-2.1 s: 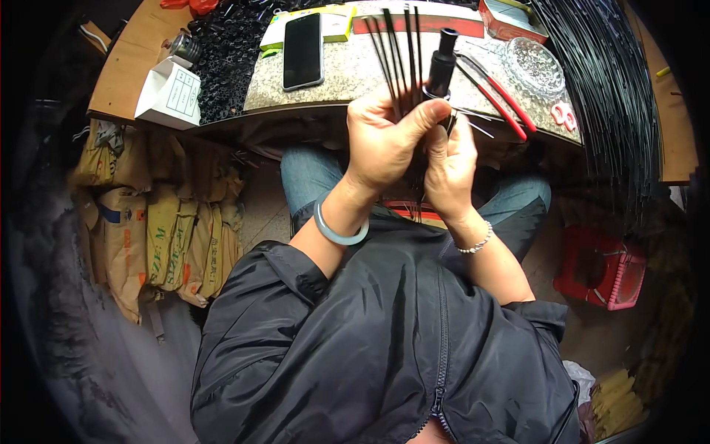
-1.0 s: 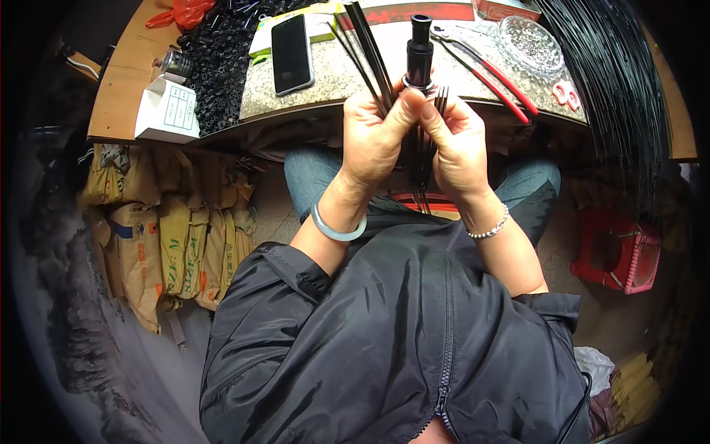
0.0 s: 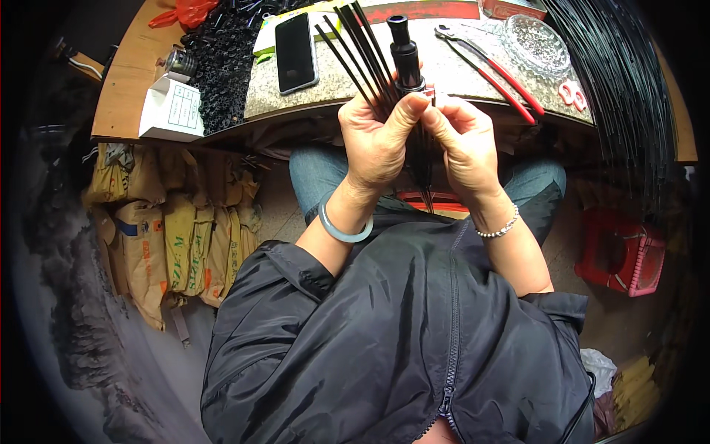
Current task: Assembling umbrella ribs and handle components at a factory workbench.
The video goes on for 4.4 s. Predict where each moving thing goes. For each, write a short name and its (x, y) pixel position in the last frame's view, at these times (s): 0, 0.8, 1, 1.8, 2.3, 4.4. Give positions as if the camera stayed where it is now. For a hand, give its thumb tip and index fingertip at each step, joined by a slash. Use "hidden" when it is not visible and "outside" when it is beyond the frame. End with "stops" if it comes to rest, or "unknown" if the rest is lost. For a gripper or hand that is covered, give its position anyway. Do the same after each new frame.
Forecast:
black umbrella rib assembly with runner: (408, 95) (409, 102) (412, 103) (376, 111) (385, 112) (361, 114)
red-handled pincers: (493, 71) (493, 71) (493, 71) (493, 71) (493, 71) (452, 178)
left hand: (421, 100)/(415, 68) (407, 110)/(423, 78) (405, 107)/(429, 79) (418, 94)/(423, 71) (425, 99)/(436, 79) (403, 112)/(405, 121)
right hand: (426, 114)/(424, 105) (432, 112)/(427, 118) (431, 108)/(422, 110) (383, 140)/(417, 73) (431, 118)/(431, 126) (480, 262)/(457, 220)

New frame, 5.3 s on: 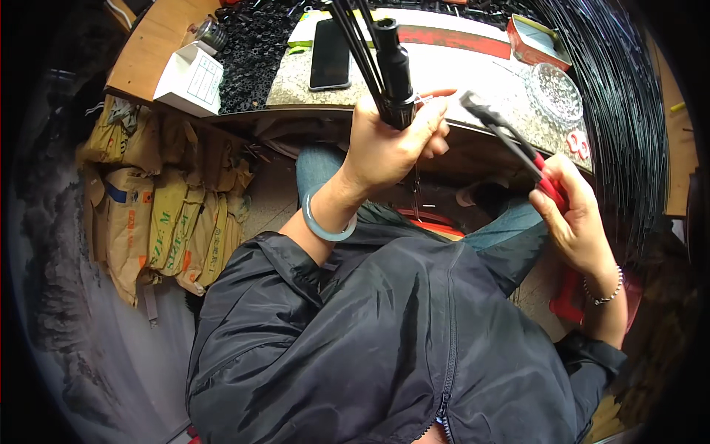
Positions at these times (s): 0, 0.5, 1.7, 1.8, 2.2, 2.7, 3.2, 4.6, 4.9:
black umbrella rib assembly with runner: (397, 111) (398, 108) (405, 126) (406, 127) (407, 124) (424, 122) (412, 107) (460, 144) (441, 125)
red-handled pincers: (516, 144) (518, 133) (483, 173) (481, 190) (479, 172) (485, 166) (545, 81) (537, 190) (570, 132)
left hand: (441, 105)/(454, 98) (439, 101)/(447, 83) (448, 122)/(454, 130) (449, 123)/(455, 131) (446, 121)/(459, 111) (457, 118)/(465, 105) (452, 99)/(460, 85) (493, 147)/(501, 136) (475, 127)/(483, 117)
right hand: (530, 199)/(541, 177) (539, 173)/(561, 155) (507, 233)/(505, 196) (499, 261)/(490, 224) (496, 222)/(483, 169) (491, 195)/(498, 212) (560, 97)/(569, 94) (499, 127)/(504, 121) (514, 107)/(514, 95)

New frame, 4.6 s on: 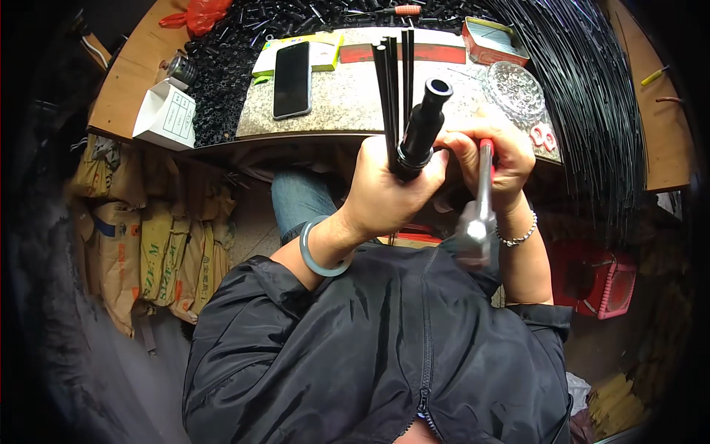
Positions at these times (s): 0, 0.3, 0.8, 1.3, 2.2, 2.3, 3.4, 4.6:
black umbrella rib assembly with runner: (408, 160) (388, 143) (369, 145) (395, 151) (391, 156) (390, 152) (341, 125) (279, 115)
red-handled pincers: (484, 194) (520, 130) (491, 73) (533, 129) (440, 259) (441, 258) (439, 167) (441, 112)
left hand: (441, 158)/(449, 146) (421, 141)/(430, 130) (410, 135)/(418, 120) (431, 143)/(441, 128) (429, 154)/(443, 145) (428, 155)/(439, 142) (379, 109)/(392, 93) (313, 82)/(329, 60)
right hand: (445, 138)/(449, 131) (463, 114)/(463, 102) (507, 87)/(514, 82) (482, 109)/(485, 101) (416, 174)/(430, 152) (410, 172)/(426, 152) (458, 202)/(435, 175) (465, 144)/(465, 118)

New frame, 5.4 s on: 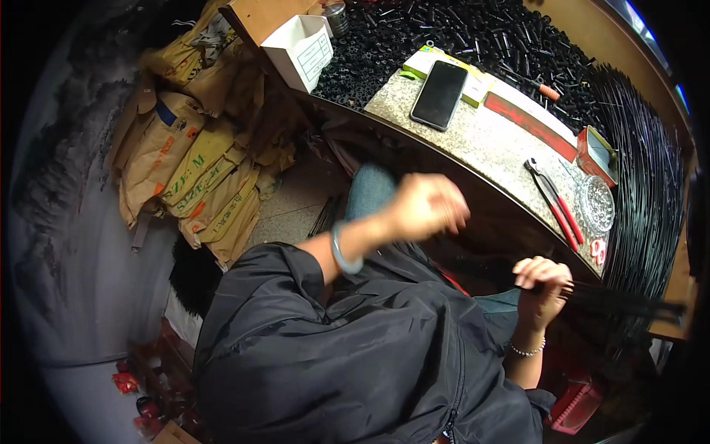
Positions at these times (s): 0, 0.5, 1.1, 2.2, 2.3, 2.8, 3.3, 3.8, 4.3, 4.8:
black umbrella rib assembly with runner: (568, 291) (544, 247) (532, 238) (531, 232) (532, 233) (532, 232) (533, 232) (553, 237) (564, 242) (555, 244)
small black plastic notch cap: hidden hidden (604, 166) (607, 149) (609, 154) (610, 172) (605, 177) (596, 192) (600, 213) (586, 194)
left hand: (456, 191)/(450, 198) (349, 86)/(345, 80) (600, 147)/(612, 154) (604, 144)/(612, 138) (606, 145)/(617, 144) (604, 160)/(617, 158) (599, 167)/(611, 161) (591, 206)/(607, 191) (591, 217)/(617, 185) (581, 206)/(599, 192)
right hand: (561, 285)/(540, 281) (534, 244)/(538, 244) (536, 242)/(520, 231) (533, 231)/(517, 225) (534, 229)/(517, 224) (534, 227)/(519, 221) (534, 229)/(519, 221) (559, 234)/(546, 212) (589, 239)/(547, 208) (567, 229)/(567, 224)

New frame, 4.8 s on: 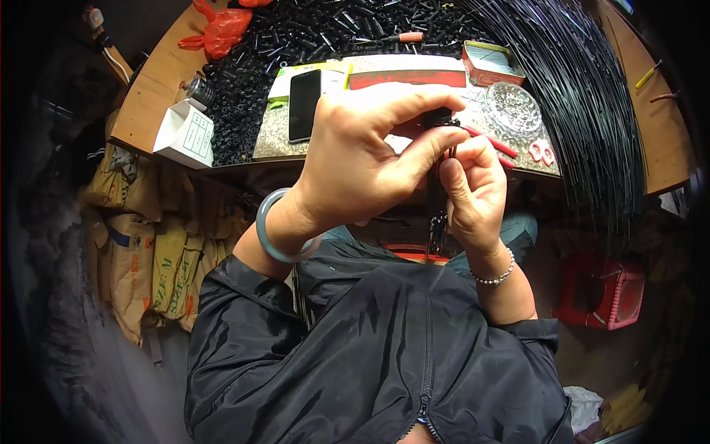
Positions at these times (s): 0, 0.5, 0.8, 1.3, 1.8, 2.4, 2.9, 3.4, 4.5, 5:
black umbrella rib assembly with runner: (438, 189) (435, 192) (430, 156) (390, 176) (354, 154) (357, 134) (364, 155) (369, 158) (379, 154) (388, 158)
red-handled pincers: (484, 142) (484, 142) (484, 142) (484, 142) (449, 126) (443, 139) (430, 197) (436, 183) (496, 94) (497, 84)
small black plastic notch cap: (439, 117) (435, 122) (422, 106) (391, 157) (350, 135) (357, 112) (364, 136) (369, 142) (377, 138) (389, 140)
left hand: (442, 132)/(454, 104) (442, 153)/(454, 110) (447, 128)/(444, 51) (423, 142)/(435, 144) (378, 120)/(398, 122) (375, 102)/(393, 105) (392, 119)/(411, 123) (400, 127)/(418, 131) (402, 121)/(419, 123) (416, 127)/(432, 131)
right hand: (447, 164)/(449, 158) (448, 177)/(417, 202) (418, 161)/(411, 151) (428, 179)/(451, 121) (468, 143)/(475, 129) (484, 164)/(468, 139) (466, 278)/(448, 231) (473, 232)/(463, 197) (516, 112)/(517, 105) (518, 99)/(520, 93)

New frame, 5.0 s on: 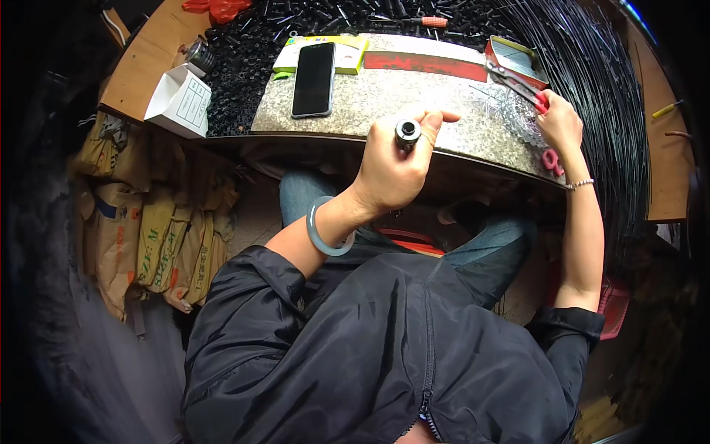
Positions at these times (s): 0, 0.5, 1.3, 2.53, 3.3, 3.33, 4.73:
black umbrella rib assembly with runner: (405, 149) (422, 169) (424, 175) (400, 137) (395, 128) (395, 128) (281, 246)
red-handled pincers: (519, 85) (477, 210) (432, 263) (477, 181) (475, 165) (476, 162) (500, 124)
small black plastic notch cap: (408, 130) (426, 152) (426, 158) (397, 115) (395, 106) (395, 107) hidden
left hand: (440, 120)/(455, 127) (463, 145)/(469, 154) (464, 147)/(474, 150) (436, 98)/(456, 100) (435, 96)/(455, 110) (435, 96)/(455, 112) (286, 280)/(270, 266)
right hand: (538, 104)/(540, 99) (474, 153)/(480, 138) (435, 180)/(452, 164) (493, 226)/(476, 193) (498, 200)/(492, 213) (500, 198)/(497, 213) (511, 147)/(517, 130)

